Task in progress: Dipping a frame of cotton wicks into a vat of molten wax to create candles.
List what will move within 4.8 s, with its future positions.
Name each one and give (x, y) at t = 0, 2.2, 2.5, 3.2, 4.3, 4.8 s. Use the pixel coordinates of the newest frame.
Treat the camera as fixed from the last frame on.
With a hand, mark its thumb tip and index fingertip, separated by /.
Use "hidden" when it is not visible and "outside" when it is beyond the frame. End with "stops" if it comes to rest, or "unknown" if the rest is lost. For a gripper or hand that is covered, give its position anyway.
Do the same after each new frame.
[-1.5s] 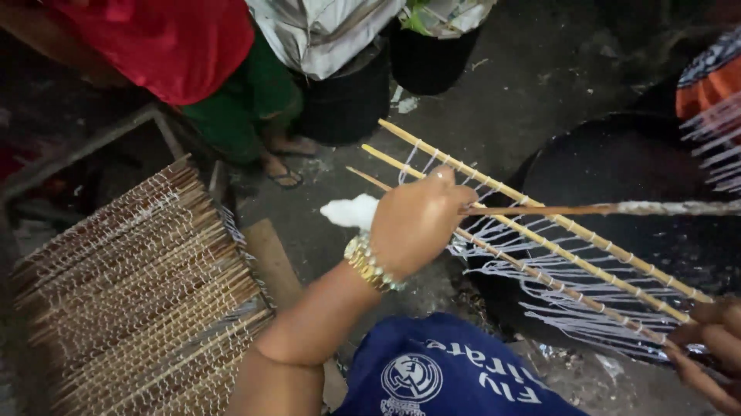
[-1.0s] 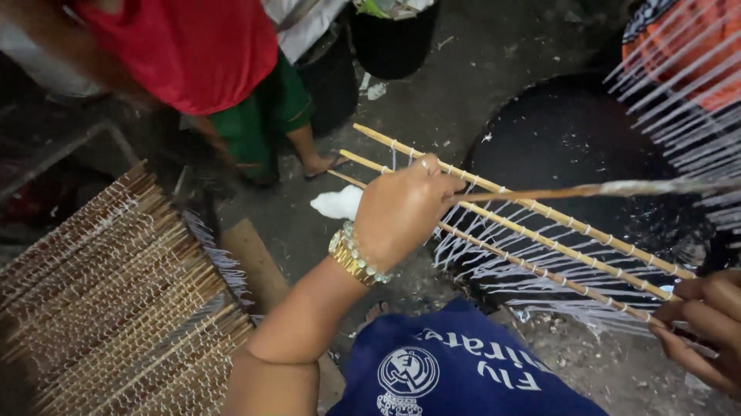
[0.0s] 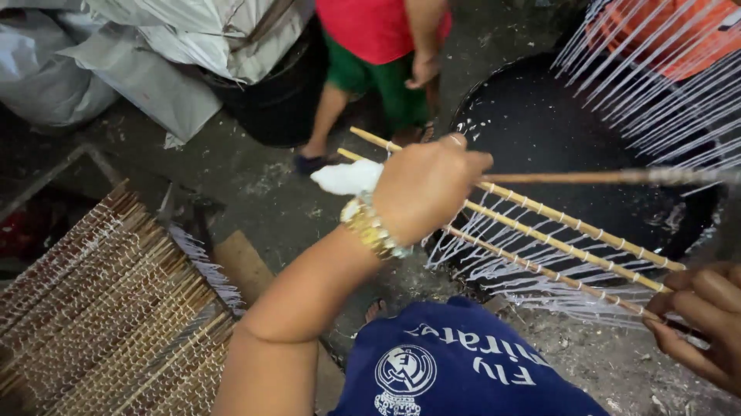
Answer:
three bamboo rods with hanging white wicks: (533, 240) hidden (529, 195) (514, 184) (522, 152) (572, 126)
wax-coated wooden stick: (556, 178) (468, 94) (509, 159) (589, 227) (624, 276) (722, 271)
left hand: (465, 177)/(478, 172) (388, 162)/(411, 127) (420, 196)/(466, 166) (477, 233)/(512, 193) (518, 247)/(584, 218) (605, 252)/(678, 215)

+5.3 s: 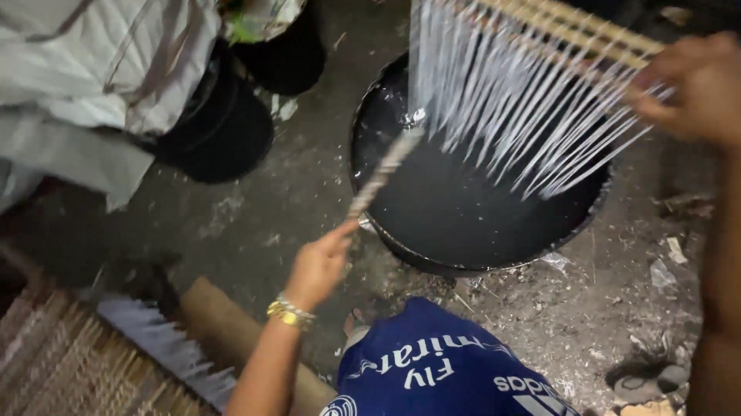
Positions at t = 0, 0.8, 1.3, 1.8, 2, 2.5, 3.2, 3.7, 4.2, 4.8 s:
three bamboo rods with hanging white wicks: (527, 64) (448, 161) (452, 143) (460, 127) (456, 128) (458, 133) (462, 137) (464, 138) (463, 140) (460, 131)
wax-coated wooden stick: (373, 188) (315, 288) (308, 289) (297, 286) (299, 286) (311, 326) (330, 324) (333, 328) (334, 328) (320, 269)
left hand: (341, 248)/(358, 227) (325, 325)/(326, 343) (327, 325)/(335, 318) (316, 312)/(321, 301) (318, 321)/(325, 313) (317, 352)/(332, 356) (331, 362)/(337, 361) (334, 363)/(338, 364) (336, 365)/(341, 366) (330, 309)/(334, 298)
right hand: (624, 96)/(634, 85) (491, 236)/(494, 233) (515, 203)/(519, 198) (536, 183)/(540, 174) (531, 190)/(535, 180) (523, 200)/(526, 193) (520, 203)/(525, 197) (521, 207)/(524, 201) (519, 205)/(522, 201) (513, 194)/(517, 189)

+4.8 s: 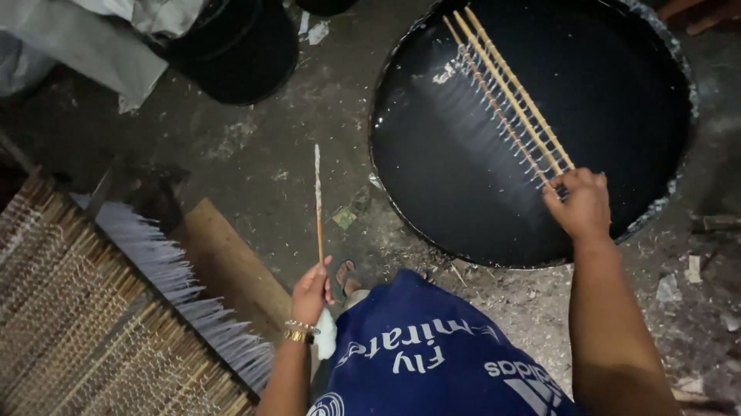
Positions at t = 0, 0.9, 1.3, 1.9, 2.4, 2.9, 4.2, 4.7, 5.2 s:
three bamboo rods with hanging white wicks: (507, 102) (585, 15) outside outside outside outside hidden outside outside
wax-coated wooden stick: (320, 225) (488, 157) (492, 161) (507, 198) (507, 201) (567, 156) (507, 187) (551, 172) (482, 212)
left hand: (323, 269)/(330, 257) (410, 190)/(425, 170) (433, 185)/(443, 176) (439, 218)/(451, 202) (447, 220)/(451, 221) (465, 194)/(486, 163) (430, 217)/(440, 202) (477, 195)/(490, 182) (430, 222)/(429, 229)
right hand: (547, 188)/(552, 182) (725, 130)/(738, 113) outside outside outside outside unknown

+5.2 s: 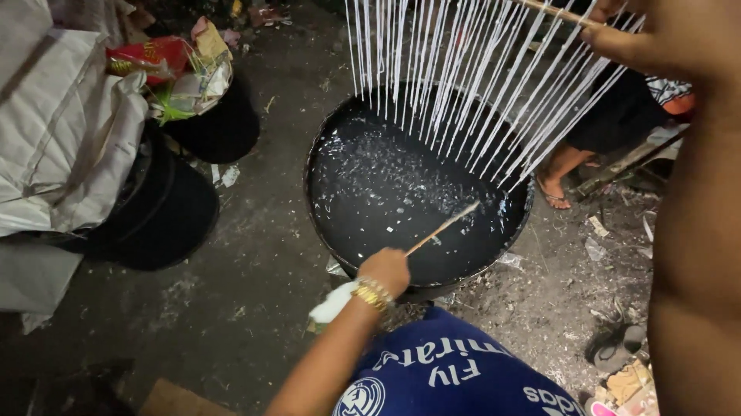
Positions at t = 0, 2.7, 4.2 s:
three bamboo rods with hanging white wicks: (475, 52) (473, 51) (491, 52)
wax-coated wooden stick: (428, 238) (409, 238) (414, 219)
left hand: (396, 264)/(398, 272) (379, 282)/(378, 285) (380, 261)/(388, 257)
right hand: (593, 38)/(607, 26) (596, 33)/(607, 24) (610, 48)/(622, 43)

